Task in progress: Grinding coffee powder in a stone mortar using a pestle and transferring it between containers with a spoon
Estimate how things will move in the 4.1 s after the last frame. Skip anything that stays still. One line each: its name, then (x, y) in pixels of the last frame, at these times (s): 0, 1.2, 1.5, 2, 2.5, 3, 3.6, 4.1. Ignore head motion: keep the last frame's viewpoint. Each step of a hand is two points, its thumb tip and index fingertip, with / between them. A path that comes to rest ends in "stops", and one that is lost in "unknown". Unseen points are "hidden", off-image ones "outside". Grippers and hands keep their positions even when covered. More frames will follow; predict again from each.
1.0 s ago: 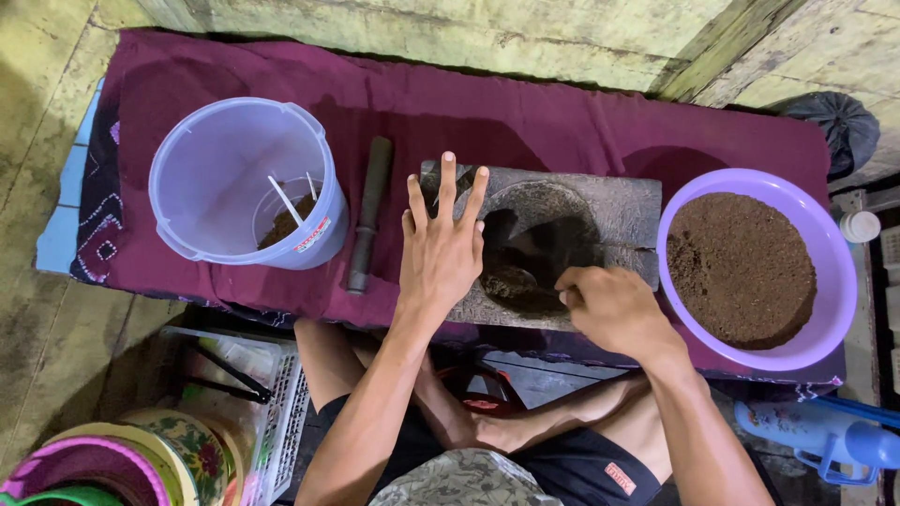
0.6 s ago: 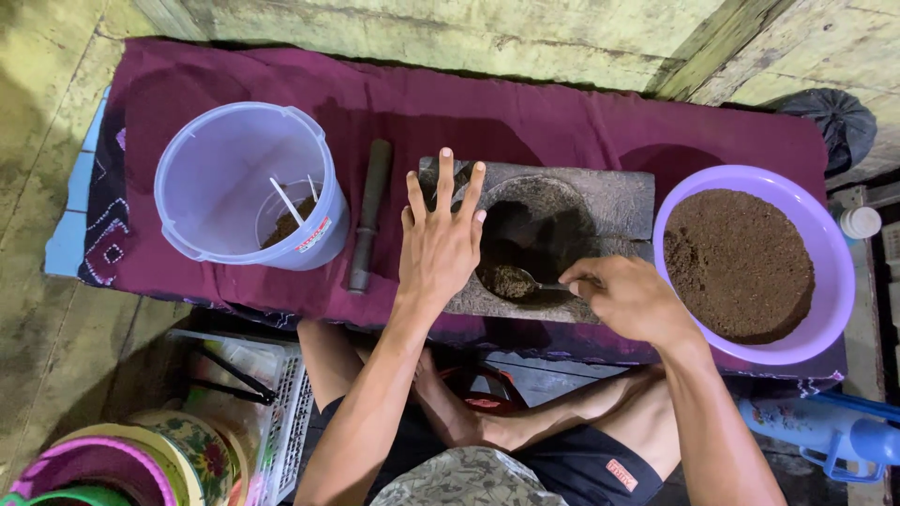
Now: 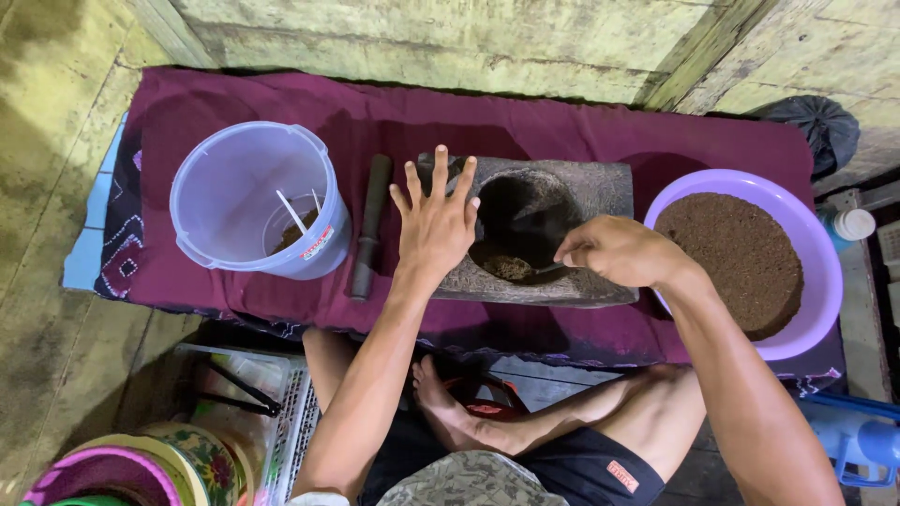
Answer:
metal spoon: (537, 270) (573, 230) (577, 231) (665, 226) (731, 273) (728, 265) (742, 244) (538, 200)
left hand: (472, 202)/(470, 161) (472, 204)/(500, 189) (475, 202)/(504, 185) (564, 187)/(596, 168) (669, 207)/(676, 199) (657, 215)/(676, 215) (737, 258)/(723, 223) (468, 212)/(453, 165)
right hand: (565, 257)/(556, 261) (617, 202)/(600, 210) (621, 201)/(600, 213) (729, 213)/(706, 215) (776, 270)/(759, 268) (728, 310)/(736, 279) (765, 290)/(754, 271) (576, 223)/(562, 201)

